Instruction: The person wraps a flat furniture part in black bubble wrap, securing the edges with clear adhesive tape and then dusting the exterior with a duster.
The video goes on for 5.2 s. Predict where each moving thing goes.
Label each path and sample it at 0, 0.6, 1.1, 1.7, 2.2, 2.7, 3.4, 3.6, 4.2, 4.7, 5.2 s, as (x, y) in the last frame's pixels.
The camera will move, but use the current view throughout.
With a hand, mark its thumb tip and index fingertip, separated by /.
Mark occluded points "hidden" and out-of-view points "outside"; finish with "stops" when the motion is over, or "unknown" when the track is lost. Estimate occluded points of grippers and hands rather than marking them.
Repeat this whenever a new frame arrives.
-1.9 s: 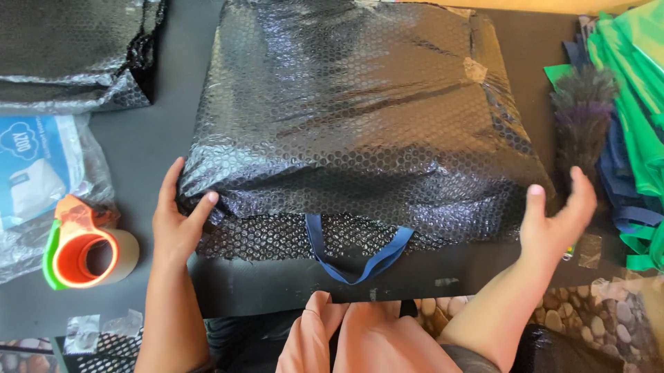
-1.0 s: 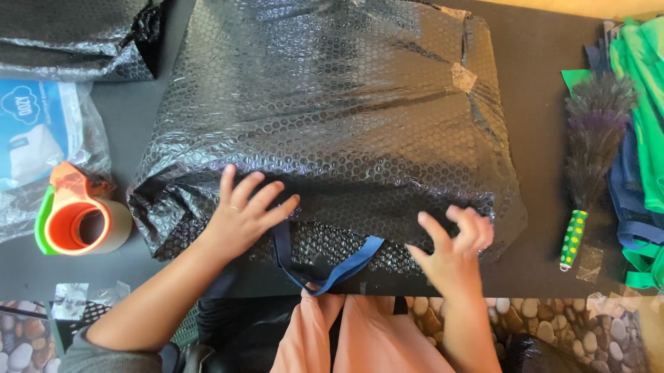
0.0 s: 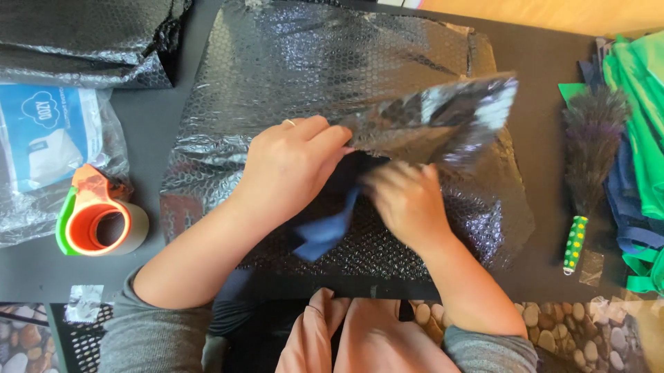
black bubble-wrapped package: (342, 135) (343, 133) (346, 134) (346, 130) (351, 129) (358, 120) (355, 115) (357, 111) (355, 109) (356, 109) (341, 122)
left hand: (346, 144)/(341, 139) (346, 225)/(341, 224) (338, 235)/(333, 236) (330, 206)/(332, 204) (339, 214)/(338, 194) (351, 212)/(335, 193) (352, 176)/(350, 177) (354, 157)/(348, 164) (334, 158)/(341, 154) (323, 152)/(324, 149) (24, 273)/(22, 268)
right hand: (371, 188)/(362, 181) (477, 193)/(484, 167) (432, 251)/(432, 246) (394, 230)/(390, 222) (366, 282)/(354, 230) (381, 195)/(378, 191) (392, 184)/(390, 168) (340, 241)/(336, 229) (351, 191)/(360, 155) (333, 206)/(348, 166) (332, 203)/(348, 161)

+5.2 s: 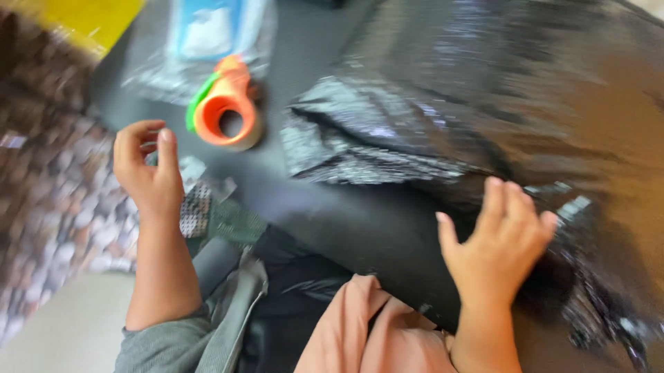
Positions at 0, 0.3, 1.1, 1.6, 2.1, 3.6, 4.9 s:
black bubble-wrapped package: (514, 135) (456, 113) (490, 139) (544, 136) (546, 115) (573, 114) (591, 99)
piece of clear tape: (191, 170) (191, 170) (222, 192) (496, 204) (490, 182) (565, 174) (565, 174)
left hand: (163, 132)/(162, 127) (160, 168)/(162, 164) (226, 185)/(215, 185) (505, 211)/(518, 193) (486, 189)/(544, 134) (350, 193)/(338, 166) (418, 144)/(404, 124)
right hand: (443, 213)/(494, 182) (439, 212)/(490, 182) (456, 227)/(521, 189) (480, 233)/(574, 193) (477, 228)/(514, 186) (433, 215)/(410, 193) (414, 129)/(426, 125)

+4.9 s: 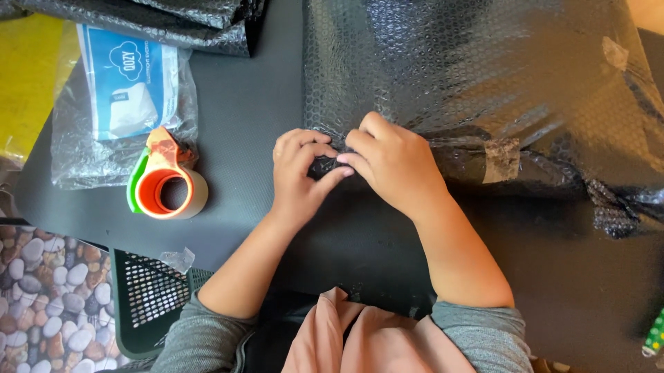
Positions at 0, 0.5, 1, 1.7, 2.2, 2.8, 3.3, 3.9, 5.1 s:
black bubble-wrapped package: (477, 93) (480, 92) (426, 96) (378, 101) (396, 106) (483, 104) (489, 89) (489, 87) (452, 98)
piece of clear tape: (177, 260) (177, 260) (177, 260) (180, 257) (190, 274) (339, 140) (340, 124) (306, 31) (306, 31)
left hand: (352, 168)/(334, 154) (327, 133)/(309, 135) (142, 244)/(132, 241) (179, 262)/(167, 266) (178, 277)/(182, 278) (336, 148)/(323, 143) (338, 131)/(338, 124) (324, 135)/(318, 97) (494, 265)/(508, 273)
right hand: (344, 156)/(353, 149) (339, 200)/(339, 139) (341, 184)/(341, 130) (341, 184)/(343, 130) (343, 188)/(345, 132) (364, 180)/(378, 113) (360, 175)/(346, 135) (353, 185)/(347, 132) (523, 325)/(511, 320)

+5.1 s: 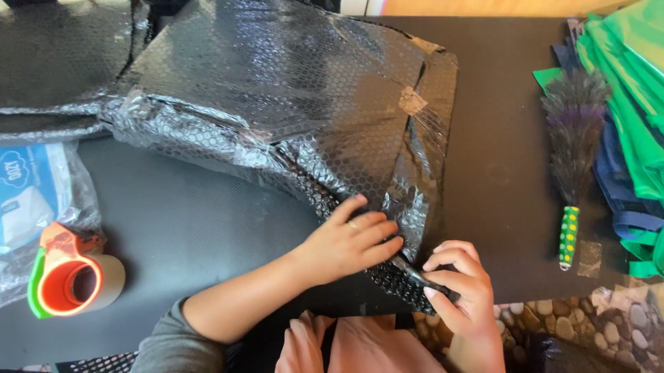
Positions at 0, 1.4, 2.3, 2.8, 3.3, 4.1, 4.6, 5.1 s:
black bubble-wrapped package: (301, 114) (310, 114) (294, 103) (296, 105) (326, 106) (342, 117) (292, 103) (284, 95)
piece of clear tape: hidden hidden hidden hidden hidden (618, 300) (502, 232) (411, 179)
left hand: (386, 238)/(397, 241) (390, 290)/(388, 291) (410, 210)/(409, 201) (398, 254)/(415, 217) (414, 224)/(423, 200) (415, 241)/(428, 195) (414, 226)/(420, 196) (413, 230)/(411, 214)
right hand: (428, 281)/(421, 281) (409, 257)/(402, 244) (395, 216)/(415, 209) (406, 211)/(415, 198) (609, 298)/(626, 305) (604, 301)/(604, 303) (507, 239)/(510, 238) (407, 189)/(413, 182)

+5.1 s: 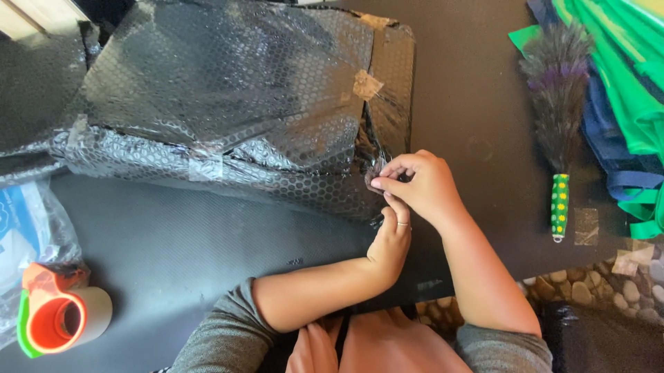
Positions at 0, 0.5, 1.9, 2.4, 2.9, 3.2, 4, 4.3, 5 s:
black bubble-wrapped package: (244, 104) (242, 102) (258, 108) (252, 121) (246, 124) (247, 113) (242, 120) stops
feather duster with green dotted handle: (558, 119) (558, 119) (558, 119) (558, 119) (558, 119) (560, 100) (188, 31) (179, 171) (164, 128)
piece of clear tape: (376, 176) (376, 180) (411, 138) stops
left hand: (396, 223)/(393, 206) (404, 225)/(402, 208) (89, 176)/(92, 176) (99, 228)/(107, 223) (89, 253)/(72, 227) (133, 228)/(53, 221) (109, 235)/(95, 209) (127, 236)/(133, 224) (122, 232)/(100, 207)
right hand: (379, 185)/(385, 176) (375, 185)/(374, 172) (395, 201)/(416, 150) (370, 174)/(382, 143) (521, 169)/(570, 156) (559, 182)/(569, 177) (281, 78)/(268, 52) (303, 124)/(284, 108) (290, 110)/(274, 94)

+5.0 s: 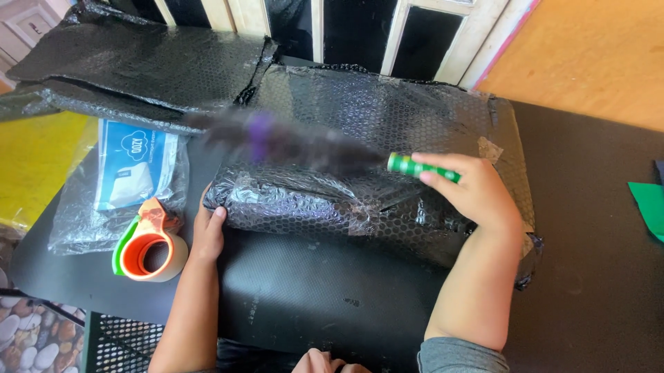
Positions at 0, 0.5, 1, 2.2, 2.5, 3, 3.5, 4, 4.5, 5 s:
black bubble-wrapped package: (371, 161) (371, 161) (371, 161) (371, 161) (371, 161) (371, 161) (367, 172) (370, 164) (424, 174) (417, 164)
feather duster with green dotted handle: (322, 148) (367, 202) (416, 139) (501, 114) (481, 166) (435, 203) (528, 144) (611, 169) (409, 68) (460, 77)
left hand: (223, 206)/(215, 178) (218, 208)/(213, 183) (215, 207)/(213, 188) (213, 209)/(214, 189) (211, 208)/(213, 189) (209, 207)/(212, 186) (207, 144)/(227, 135) (254, 156)/(262, 141) (286, 166)/(293, 141) (253, 143)/(262, 139)
right hand: (424, 175)/(415, 157) (495, 222)/(481, 203) (525, 207)/(520, 181) (568, 193)/(570, 173) (590, 246)/(586, 224) (566, 261)/(553, 236) (620, 254)/(624, 226) outside (451, 106)/(468, 101) (477, 116)/(483, 112)

